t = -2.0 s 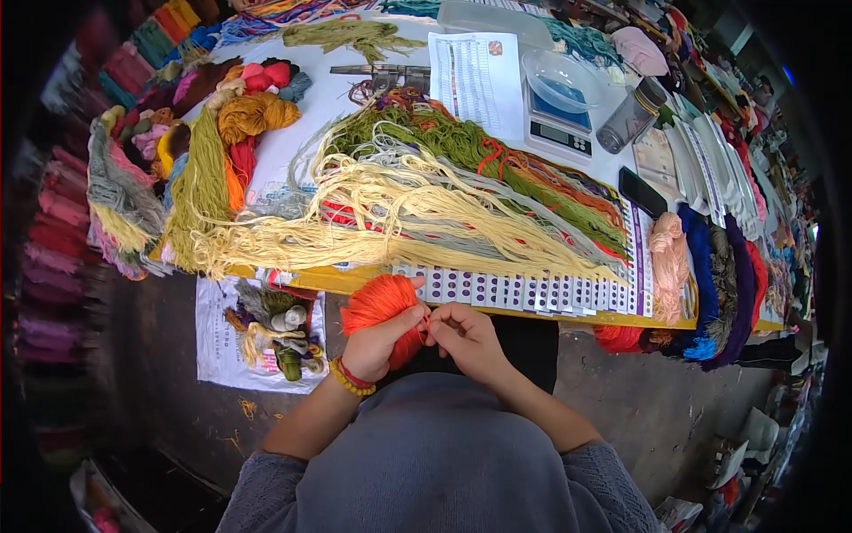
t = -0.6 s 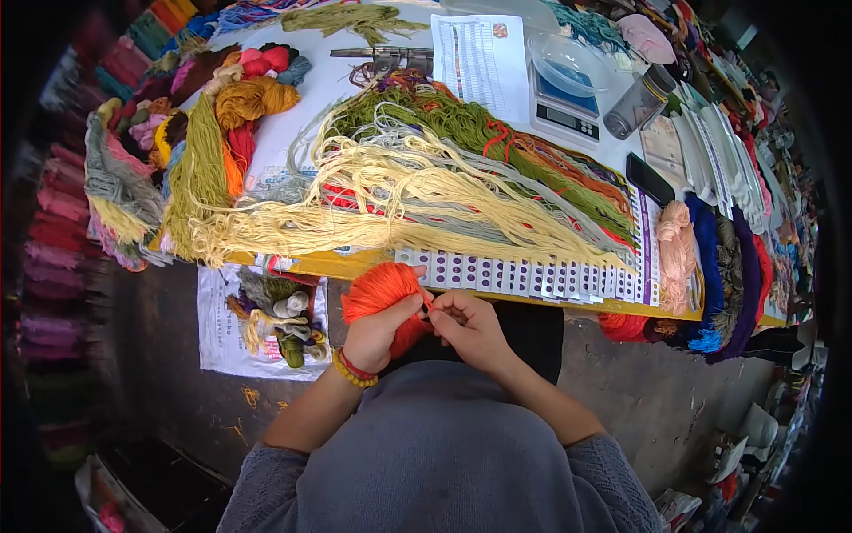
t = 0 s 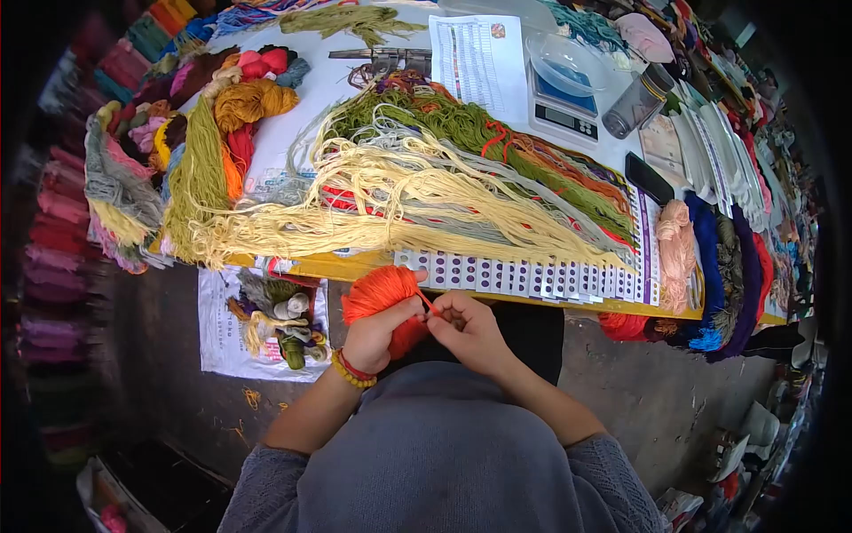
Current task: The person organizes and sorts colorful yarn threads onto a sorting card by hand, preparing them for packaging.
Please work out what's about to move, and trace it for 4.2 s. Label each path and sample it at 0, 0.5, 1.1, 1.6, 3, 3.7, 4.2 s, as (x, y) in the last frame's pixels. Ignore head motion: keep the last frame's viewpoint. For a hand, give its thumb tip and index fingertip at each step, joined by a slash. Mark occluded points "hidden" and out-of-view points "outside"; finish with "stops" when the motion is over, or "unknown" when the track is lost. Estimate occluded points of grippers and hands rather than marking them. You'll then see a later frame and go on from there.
orange-red yarn skein: (382, 298) (358, 321) (334, 290) (319, 254) (344, 258) (353, 277) (368, 277)
orange-red yarn strand: (429, 304) (455, 279) (640, 248) (569, 235) (534, 247) (534, 253) (531, 258)
left hand: (414, 299)/(420, 274) (324, 289)/(328, 297) (342, 258)/(366, 248) (336, 227)/(344, 214) (379, 264)/(385, 271) (368, 267)/(392, 254) (396, 265)/(408, 259)
right hand: (435, 318)/(433, 318) (526, 248)/(521, 257) (574, 195)/(573, 187) (447, 239)/(450, 233) (416, 269)/(424, 258) (425, 264)/(430, 257) (416, 272)/(419, 263)

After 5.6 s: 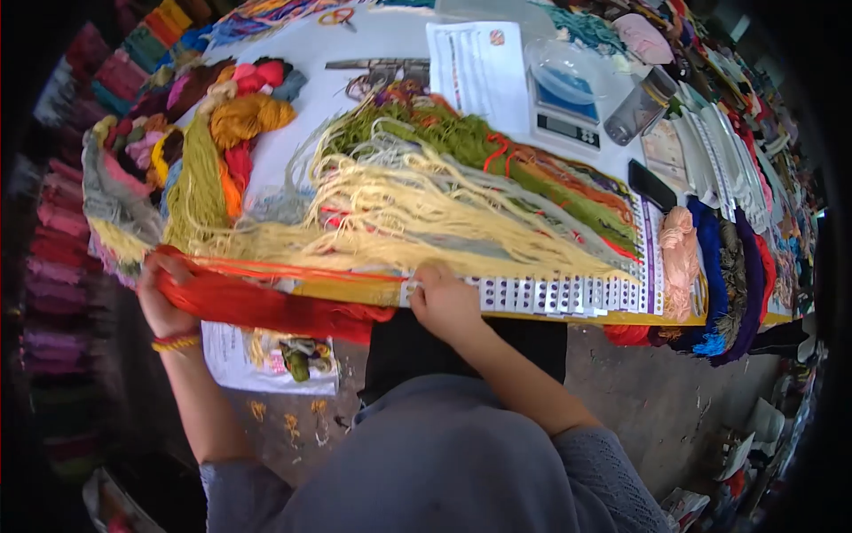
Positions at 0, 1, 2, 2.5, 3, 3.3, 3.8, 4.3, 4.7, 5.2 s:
orange-red yarn skein: (233, 298) (395, 335) (395, 316) (398, 319) (400, 322) (401, 322) (395, 320) (392, 337) (275, 334) (370, 309)
orange-red yarn strand: (293, 272) (305, 285) stops
orange-red yarn strand: hidden hidden hidden hidden hidden hidden (446, 312) (434, 331) (638, 279) (565, 275)
white punched sorting card: (413, 292) (425, 290) stops
left hand: (161, 257)/(166, 266) (414, 325)/(439, 308) (429, 318)/(432, 285) (424, 318)/(435, 301) (424, 320)/(441, 311) (429, 324)/(444, 310) (427, 325)/(435, 301) (401, 336)/(405, 349) (215, 313)/(225, 306) (405, 285)/(420, 284)
right hand: (420, 290)/(423, 280) (436, 338)/(436, 333) (445, 338)/(440, 336) (466, 338)/(453, 341) (438, 336)/(436, 334) (445, 330)/(445, 332) (446, 333)/(447, 335) (460, 304)/(459, 309) (764, 258)/(759, 253) (451, 280)/(452, 276)

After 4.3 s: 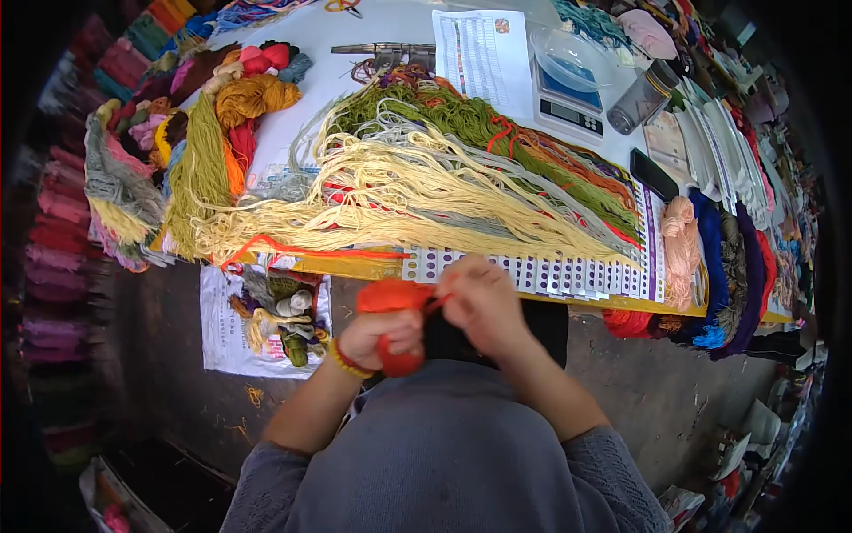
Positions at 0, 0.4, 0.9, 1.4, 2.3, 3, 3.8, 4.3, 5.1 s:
orange-red yarn skein: (394, 309) (275, 310) (371, 284) (380, 265) (385, 259) (364, 266) (350, 283) (216, 282) (369, 258)
orange-red yarn strand: (437, 302) (640, 265) (572, 254) (562, 253) (557, 259) (550, 261) (417, 264) (336, 252) (311, 252)
left hand: (404, 309)/(407, 321) (214, 288)/(225, 281) (407, 259)/(423, 259) (418, 254)/(423, 263) (420, 260)/(426, 270) (395, 256)/(406, 262) (348, 249)/(351, 257) (189, 245)/(205, 237) (405, 251)/(414, 251)
right hand: (464, 276)/(463, 280) (765, 248)/(760, 243) (454, 256)/(455, 253) (438, 259)/(440, 256) (436, 261)/(443, 250) (445, 266)/(450, 256) (452, 251)/(460, 253) (447, 252)/(455, 253) (431, 263)/(436, 255)

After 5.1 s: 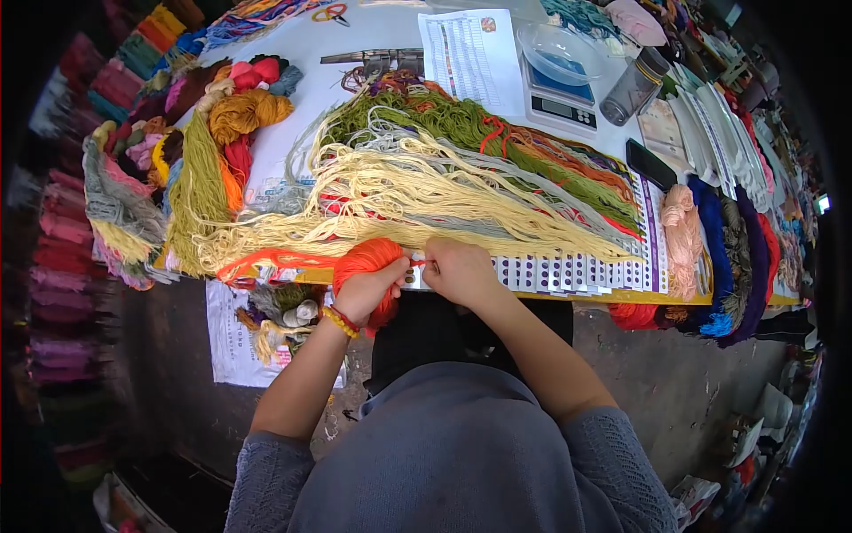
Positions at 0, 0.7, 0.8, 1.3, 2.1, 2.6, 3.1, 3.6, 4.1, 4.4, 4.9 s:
orange-red yarn skein: (367, 266) (379, 260) (379, 259) (378, 260) (253, 271) (224, 260) (216, 239) (197, 273) (159, 243) (143, 227) (158, 211)
orange-red yarn strand: (313, 263) (316, 263) (315, 263) (312, 264) (340, 266) stops
dark olive green yarn skein: hidden hidden hidden hidden (138, 191) (138, 191) (138, 191) (138, 191) (161, 160) (164, 166) (153, 147)
left hand: (402, 257)/(411, 257) (420, 263)/(418, 278) (420, 263)/(419, 277) (420, 265)/(414, 277) (209, 202)/(230, 186) (167, 178)/(182, 173) (177, 159)/(191, 161) (127, 213)/(138, 214) (170, 222)/(163, 224) (146, 191)/(155, 197) (135, 158)/(141, 160)

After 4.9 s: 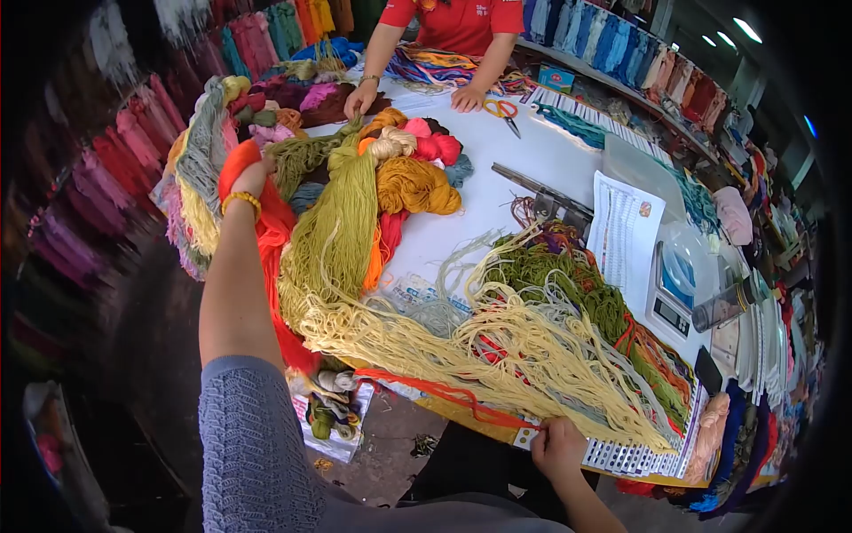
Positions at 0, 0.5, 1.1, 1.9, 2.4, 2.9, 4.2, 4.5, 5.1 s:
orange-red yarn skein: (266, 227) (265, 254) (281, 476) (535, 488) (538, 483) (532, 475) (528, 473) (527, 471) (527, 482)
left hand: (270, 149)/(273, 156) (268, 181)/(275, 184) (123, 465)/(146, 424) (572, 500)/(582, 474) (569, 489)/(578, 471) (562, 483)/(568, 461) (561, 481)/(561, 447) (558, 486)/(558, 444) (547, 487)/(558, 472)
right hand: (544, 432)/(547, 428) (543, 433)/(548, 427) (556, 428)/(560, 424) (562, 496)/(561, 492) (564, 486)/(561, 484) (557, 488)/(557, 485) (557, 486)/(553, 484) (553, 488)/(552, 485) (565, 486)/(566, 486)

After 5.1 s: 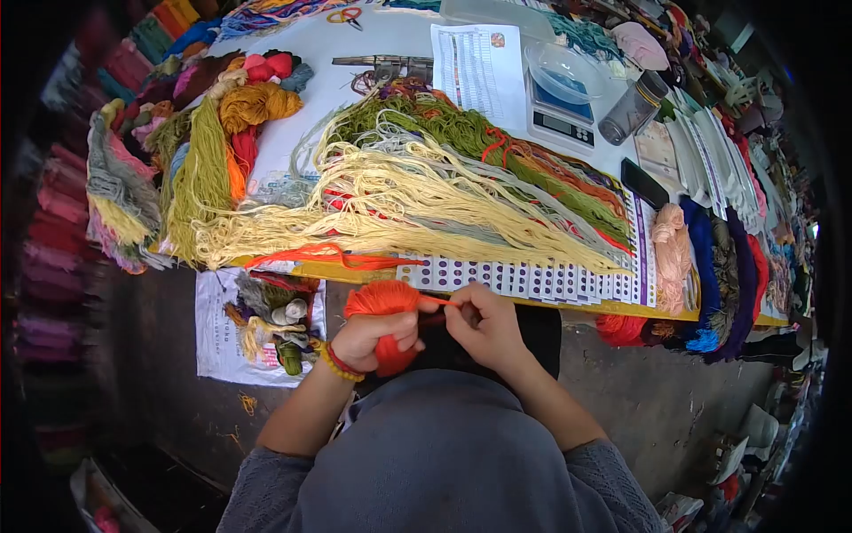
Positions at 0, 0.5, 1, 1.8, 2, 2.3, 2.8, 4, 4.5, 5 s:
orange-red yarn skein: (383, 309) (288, 320) (312, 306) (387, 268) (389, 266) (393, 270) (393, 270) (398, 283) (359, 275) (199, 260)
orange-red yarn strand: (439, 301) (529, 286) (602, 263) (563, 271) (570, 272) (566, 270) (564, 275) (441, 271) (410, 262) (291, 236)
white punched sorting card: (418, 273) (418, 273) (418, 273) (445, 273) (444, 273) (442, 273) (443, 272) (445, 281) (436, 277) (421, 276)
left hand: (408, 310)/(427, 295) (230, 290)/(237, 272) (375, 272)/(391, 269) (435, 264)/(444, 274) (436, 265)/(446, 275) (440, 268)/(448, 277) (439, 264)/(449, 279) (425, 265)/(443, 265) (371, 242)/(383, 257) (158, 199)/(177, 192)
right hand: (449, 314)/(448, 312) (693, 236)/(689, 239) (523, 239)/(520, 239) (447, 264)/(454, 264) (448, 269)/(457, 262) (447, 272)/(458, 265) (449, 264)/(454, 260) (451, 267)/(454, 265) (458, 255)/(467, 257) (458, 256)/(466, 259)

